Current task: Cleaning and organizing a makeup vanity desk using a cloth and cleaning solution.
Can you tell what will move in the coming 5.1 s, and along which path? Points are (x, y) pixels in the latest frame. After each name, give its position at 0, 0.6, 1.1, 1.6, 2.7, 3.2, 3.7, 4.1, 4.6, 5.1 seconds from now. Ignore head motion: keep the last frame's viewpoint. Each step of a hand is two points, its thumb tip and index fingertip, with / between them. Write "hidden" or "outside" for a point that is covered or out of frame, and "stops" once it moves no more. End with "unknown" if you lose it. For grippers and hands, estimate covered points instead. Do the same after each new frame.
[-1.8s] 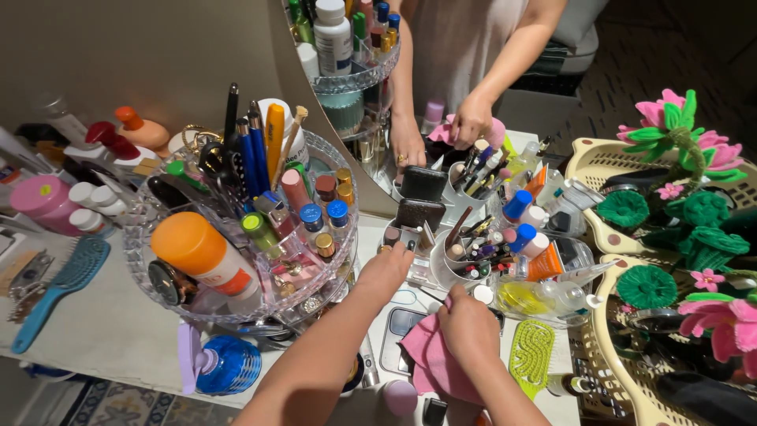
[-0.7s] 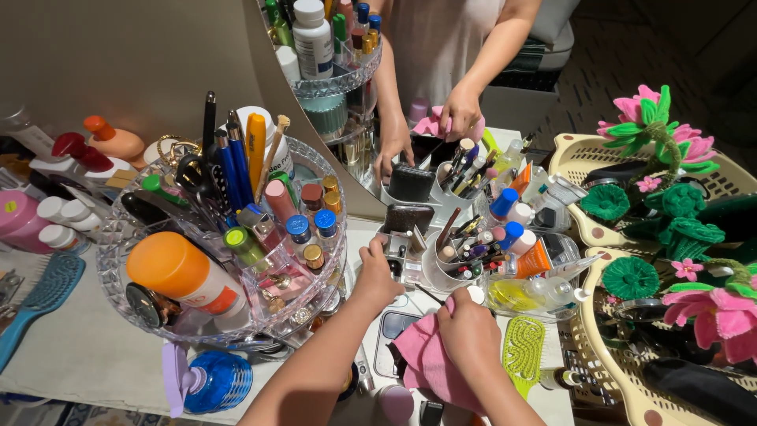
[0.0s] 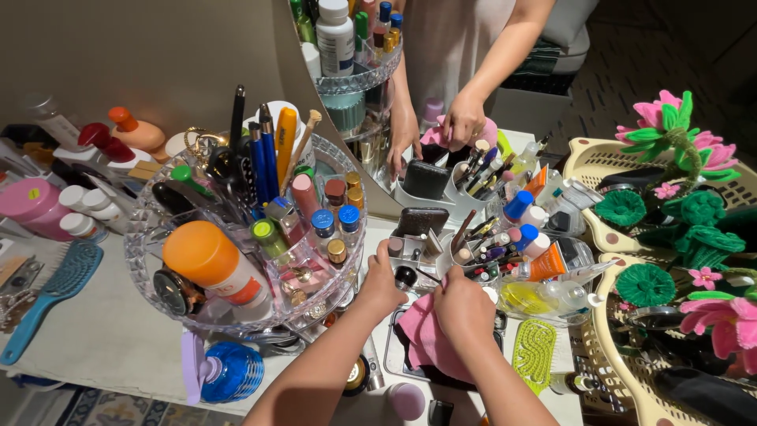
pink cloth: (428, 335) (427, 320) (420, 317) (460, 335) (480, 227) (503, 158) (511, 196) (561, 198) (586, 211) (580, 222)
black eyeliner pencil: hidden hidden hidden hidden hidden hidden hidden (498, 216) (529, 213) (520, 226)
left hand: (407, 300)/(387, 239) (408, 289)/(398, 266) (404, 281)/(397, 264) (430, 275)/(417, 260) (421, 245)/(402, 202) (417, 231)/(417, 202) (489, 259)/(460, 213) (442, 301)/(445, 299) (443, 301)/(437, 301) (416, 311)/(411, 286)
right hand: (438, 287)/(453, 282) (433, 272)/(444, 269) (418, 264)/(429, 259) (494, 277)/(488, 278) (479, 247)/(477, 225) (528, 190)/(520, 181) (533, 202)/(527, 194) (586, 197)/(579, 183) (627, 206)/(608, 188) (619, 220)/(593, 205)

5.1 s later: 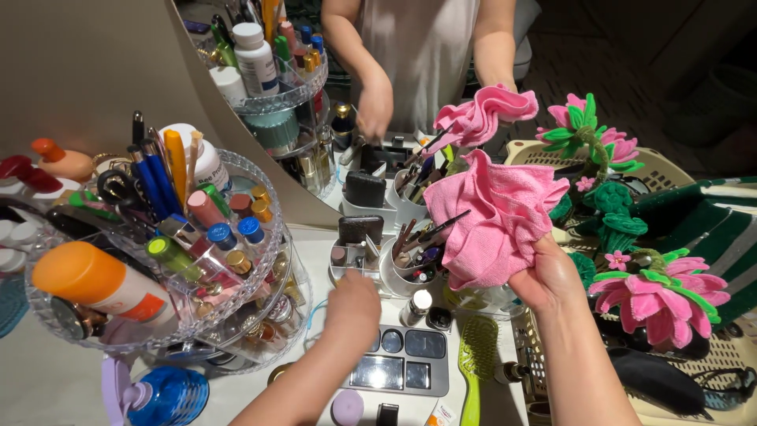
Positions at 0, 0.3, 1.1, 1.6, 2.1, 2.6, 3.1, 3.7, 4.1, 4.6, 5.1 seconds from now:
pink cloth: (494, 219) (485, 219) (608, 228) (506, 237) (496, 245) (581, 240) (537, 254) (505, 276) (521, 282) (532, 285) (540, 290)
black eyeliner pencil: (442, 227) (436, 224) (438, 209) (439, 197) (410, 213) (403, 254) (401, 252) (413, 250) (397, 252) (394, 199) (404, 218)
left hand: (358, 318)/(353, 293) (416, 225)/(415, 219) (451, 254)/(439, 233) (463, 240)/(465, 234) (444, 230)/(441, 209) (396, 274)/(396, 258) (400, 267)/(391, 257) (408, 270)/(395, 260) (405, 255)/(383, 249) (402, 205)/(405, 203) (415, 234)/(413, 227)
right hand: (525, 215)/(505, 202) (519, 215)/(492, 204) (678, 172)/(643, 155) (554, 224)/(584, 202) (503, 251)/(498, 235) (576, 249)/(573, 232) (537, 261)/(540, 245) (519, 285)/(515, 268) (536, 290)/(533, 271) (551, 297)/(547, 279) (559, 302)/(554, 284)

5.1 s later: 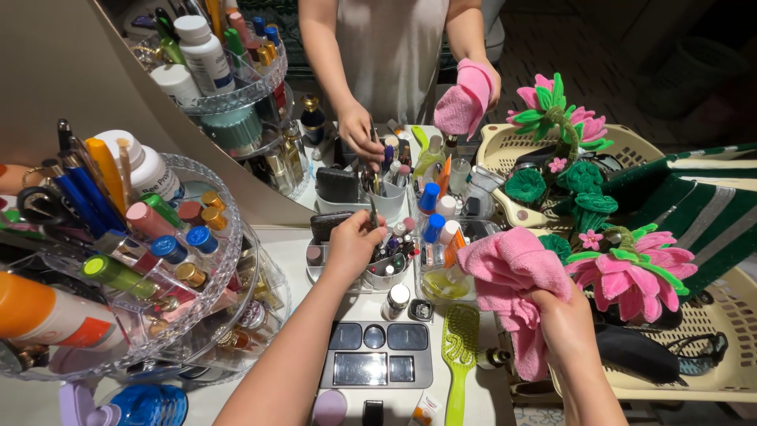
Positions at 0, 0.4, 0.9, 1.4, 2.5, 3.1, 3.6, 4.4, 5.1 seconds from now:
pink cloth: (512, 279) (519, 274) (525, 271) (533, 271) (602, 303) (504, 350) outside outside outside
nail polish bottle with dark cap: (491, 357) (491, 357) (491, 357) (491, 357) (514, 338) (369, 362) (326, 391) hidden hidden
bottle with lilac cap: (330, 407) (330, 407) (330, 407) (330, 407) (330, 407) (330, 407) (330, 407) outside (205, 412)
left hand: (385, 229)/(382, 222) (395, 227)/(389, 211) (385, 234)/(382, 226) (385, 234)/(386, 229) (503, 366)/(513, 360) (368, 361)/(360, 346) (324, 395)/(312, 373) outside outside/(164, 425)
right hand: (531, 291)/(526, 272) (538, 287)/(533, 266) (541, 287)/(536, 266) (548, 283)/(545, 260) (625, 314)/(616, 287) (524, 327)/(503, 305) outside/(394, 423) outside outside

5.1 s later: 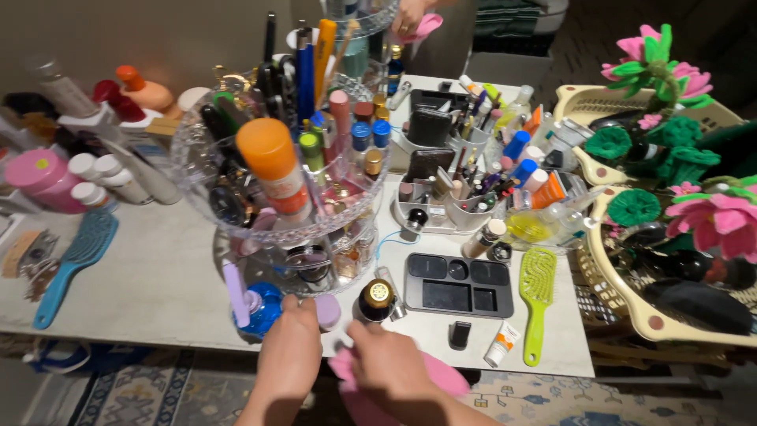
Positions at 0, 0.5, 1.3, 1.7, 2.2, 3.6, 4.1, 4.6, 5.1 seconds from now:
pink cloth: (402, 381) (573, 380) (736, 385) outside (704, 333) (622, 366) (647, 362) (628, 302) (586, 233)
clear tray of bottles and tubes: (546, 211) (546, 211) (546, 211) (546, 211) (546, 211) (546, 211) (544, 218) (565, 233) (565, 228)
lime green hairbrush: (537, 293) (536, 287) (669, 279) (676, 279) hidden outside stops
small square jar with black lid: (500, 252) (500, 252) (498, 243) (503, 279) (511, 325) hidden hidden hidden hidden
left hand: (304, 330)/(308, 307) (467, 344)/(471, 337) (506, 260)/(502, 253) (539, 282)/(539, 280) (532, 350)/(527, 349) (541, 278)/(548, 250) (540, 273)/(541, 255) (551, 294)/(554, 275) (570, 269)/(558, 269)
right hand: (356, 357)/(351, 327) (526, 322)/(555, 336) (670, 337)/(673, 334) (701, 313)/(700, 302) (645, 294)/(640, 283) (615, 334)/(599, 325) (646, 355)/(640, 334) (656, 272)/(657, 264) (592, 260)/(584, 231)

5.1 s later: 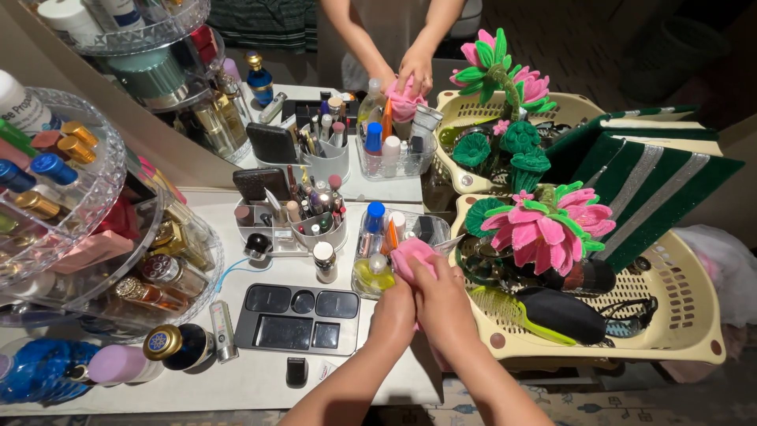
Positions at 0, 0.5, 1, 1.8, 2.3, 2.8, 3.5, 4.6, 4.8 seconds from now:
pink cloth: (414, 260) (421, 279) (420, 308) (395, 215) (331, 192) (293, 191) (402, 254) (418, 323) (417, 321)
clear tray of bottles and tubes: (400, 254) (393, 253) (397, 252) (384, 260) (379, 259) (379, 267) (386, 246) (400, 249) (402, 250)
left hand: (415, 296)/(407, 295) (416, 294)/(398, 265) (417, 290)/(414, 296) (386, 315)/(369, 299) (369, 296)/(350, 290) (364, 292)/(350, 278) (352, 279)/(350, 276) (358, 271)/(353, 261) (359, 266)/(353, 259)
right hand: (420, 290)/(412, 258) (452, 264)/(451, 241) (438, 281)/(437, 274) (420, 211)/(411, 197) (365, 214)/(357, 187) (382, 225)/(368, 214) (442, 262)/(450, 241) (431, 325)/(438, 300) (432, 325)/(437, 299)

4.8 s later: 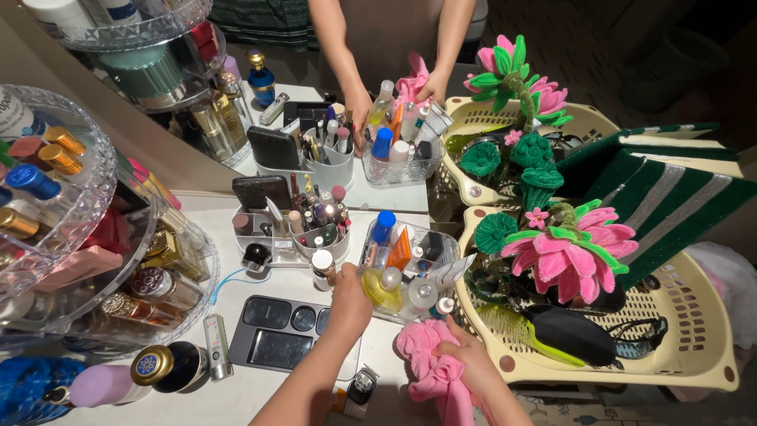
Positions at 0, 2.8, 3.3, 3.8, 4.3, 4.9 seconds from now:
pink cloth: (432, 364) outside outside outside hidden hidden
clear tray of bottles and tubes: (410, 272) (463, 332) (442, 354) (432, 370) (432, 331) (363, 275)
left hand: (362, 284)/(356, 276) (382, 354)/(370, 300) (367, 361)/(356, 307) (361, 365)/(351, 311) (354, 347)/(342, 294) (301, 321)/(279, 276)

